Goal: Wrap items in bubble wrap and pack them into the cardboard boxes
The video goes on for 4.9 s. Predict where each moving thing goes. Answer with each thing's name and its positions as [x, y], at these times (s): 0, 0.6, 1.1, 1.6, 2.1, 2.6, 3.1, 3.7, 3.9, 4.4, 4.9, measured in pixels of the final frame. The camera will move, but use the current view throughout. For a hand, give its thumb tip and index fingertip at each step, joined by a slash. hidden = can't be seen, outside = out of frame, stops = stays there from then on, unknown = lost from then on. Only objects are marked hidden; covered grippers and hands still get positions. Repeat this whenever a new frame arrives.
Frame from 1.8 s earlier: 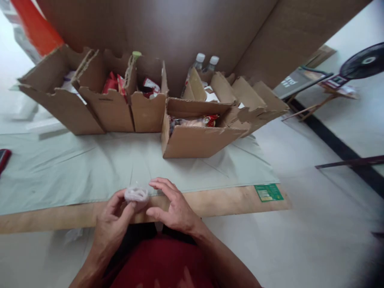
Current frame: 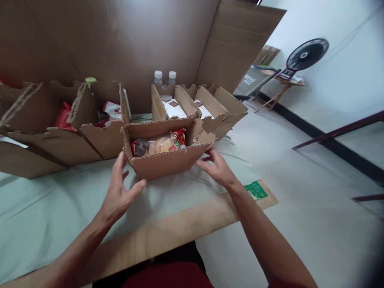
cardboard box with rice cracker packet: [166, 150] [132, 160] [107, 194] [163, 166] [162, 158] [147, 131] [142, 112] stops
cardboard box with maroon and white pouches: [105, 122] [105, 122] [105, 122] [105, 122] [105, 122] [105, 122] [105, 122] [105, 122] [108, 122] [119, 195] [144, 182]
left hand: [146, 177]/[127, 150] [116, 214]/[95, 184] [88, 225]/[74, 211] [139, 182]/[123, 165] [163, 202]/[145, 170] [141, 167]/[138, 169] [150, 157]/[149, 149] [138, 244]/[147, 227] [132, 244]/[139, 228] [84, 231]/[72, 211] [120, 212]/[113, 193]
right hand: [195, 158]/[197, 147] [173, 181]/[177, 170] [156, 209]/[157, 191] [182, 187]/[182, 179] [176, 185]/[176, 181] [174, 173]/[171, 169] [174, 177]/[169, 175] [125, 147]/[117, 129] [116, 130]/[112, 126] [164, 211]/[160, 214] [177, 216]/[178, 190]

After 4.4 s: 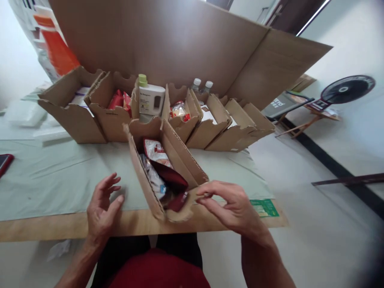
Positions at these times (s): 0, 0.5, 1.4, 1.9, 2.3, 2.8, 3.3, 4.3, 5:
cardboard box with maroon and white pouches: [163, 170] [176, 168] [183, 141] stops
bubble wrap sheet: hidden hidden [21, 109] [21, 109] [7, 112] [102, 201] [151, 200] [151, 198] [153, 190]
left hand: [123, 193]/[114, 176] [150, 188]/[144, 172] [103, 185]/[111, 175] [26, 114]/[20, 108] outside [106, 176]/[93, 185] [141, 202]/[139, 189] [122, 185]/[124, 176] [136, 200]/[138, 183]
right hand: [198, 191]/[193, 193] [197, 205]/[199, 184] [197, 173]/[200, 166] [197, 173]/[202, 168] [198, 173]/[201, 167] [158, 215]/[159, 194] [185, 190]/[185, 181] [204, 192]/[202, 192] [158, 198]/[156, 184]

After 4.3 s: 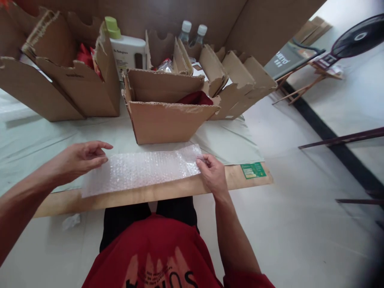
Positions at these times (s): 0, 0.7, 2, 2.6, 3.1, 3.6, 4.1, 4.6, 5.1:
bubble wrap sheet: [144, 170] [146, 163] [133, 175] [123, 159] [123, 158] [118, 156] [121, 158] [122, 163] [118, 176]
left hand: [109, 159]/[112, 151] [129, 173]/[130, 158] [109, 131]/[104, 111] [113, 179]/[107, 163] [115, 186]/[108, 167] [113, 177]/[111, 166] [112, 169]/[110, 160] [112, 167]/[106, 158] [115, 183]/[117, 176]
right hand: [197, 159]/[196, 160] [152, 170]/[149, 157] [153, 204]/[147, 184] [147, 178]/[146, 162] [140, 179]/[130, 178] [135, 177]/[127, 174] [134, 174]/[126, 168] [133, 177]/[125, 169] [128, 184]/[125, 175]

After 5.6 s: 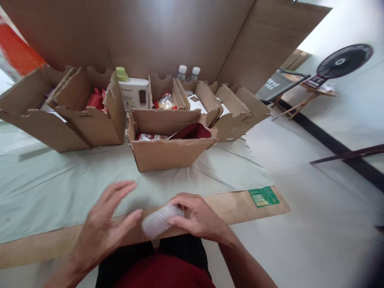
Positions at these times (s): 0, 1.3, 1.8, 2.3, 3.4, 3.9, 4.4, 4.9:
cardboard box with maroon and white pouches: [170, 141] [166, 139] [169, 142] [153, 125] [130, 166] [150, 150] [144, 139] [133, 110]
bubble wrap sheet: [161, 220] [169, 152] hidden hidden [128, 105] stops
left hand: [139, 205]/[141, 186] [148, 162]/[158, 152] [154, 161]/[140, 139] [142, 170]/[116, 135] [96, 177]/[96, 164] unknown
right hand: [168, 222]/[167, 213] [186, 147]/[183, 146] [193, 157]/[192, 147] [198, 159]/[195, 145] [173, 205]/[172, 185] [169, 173]/[167, 169] [166, 173]/[164, 171] [167, 179]/[161, 175]

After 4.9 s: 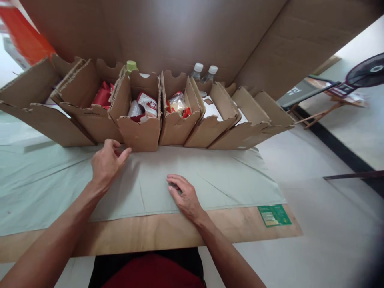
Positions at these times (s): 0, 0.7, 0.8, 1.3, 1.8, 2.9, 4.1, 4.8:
cardboard box with red snack bags: [93, 102] [93, 102] [93, 102] [85, 105] [123, 206] [153, 150] stops
bubble wrap sheet: hidden hidden hidden hidden hidden hidden [78, 203] [145, 258]
left hand: [129, 149]/[120, 149] [143, 153]/[143, 146] [134, 167]/[136, 163] [81, 190]/[85, 184] [85, 208]/[73, 189] [59, 171]/[63, 163] [48, 215]/[53, 212] [105, 222]/[103, 200]
right hand: [170, 186]/[164, 182] [170, 186]/[164, 183] [165, 182]/[158, 178] [100, 118]/[96, 120] [210, 197]/[207, 173] [186, 174]/[188, 169] [192, 197]/[189, 190] [170, 256]/[160, 248]

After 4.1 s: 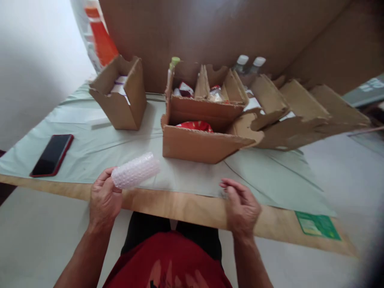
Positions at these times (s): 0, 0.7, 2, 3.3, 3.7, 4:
bubble wrap sheet: [136, 170] [193, 216] [230, 197] [189, 189] [185, 187] [188, 182]
left hand: [120, 173]/[121, 173] [154, 189]/[153, 171] [199, 198]/[197, 180] [170, 185]/[163, 167] [167, 179]/[163, 163] [165, 174]/[162, 161]
right hand: [228, 185]/[224, 179] [217, 217]/[203, 215] [267, 206]/[238, 199] [221, 185]/[221, 177] [215, 184]/[213, 187] [217, 185]/[215, 179]

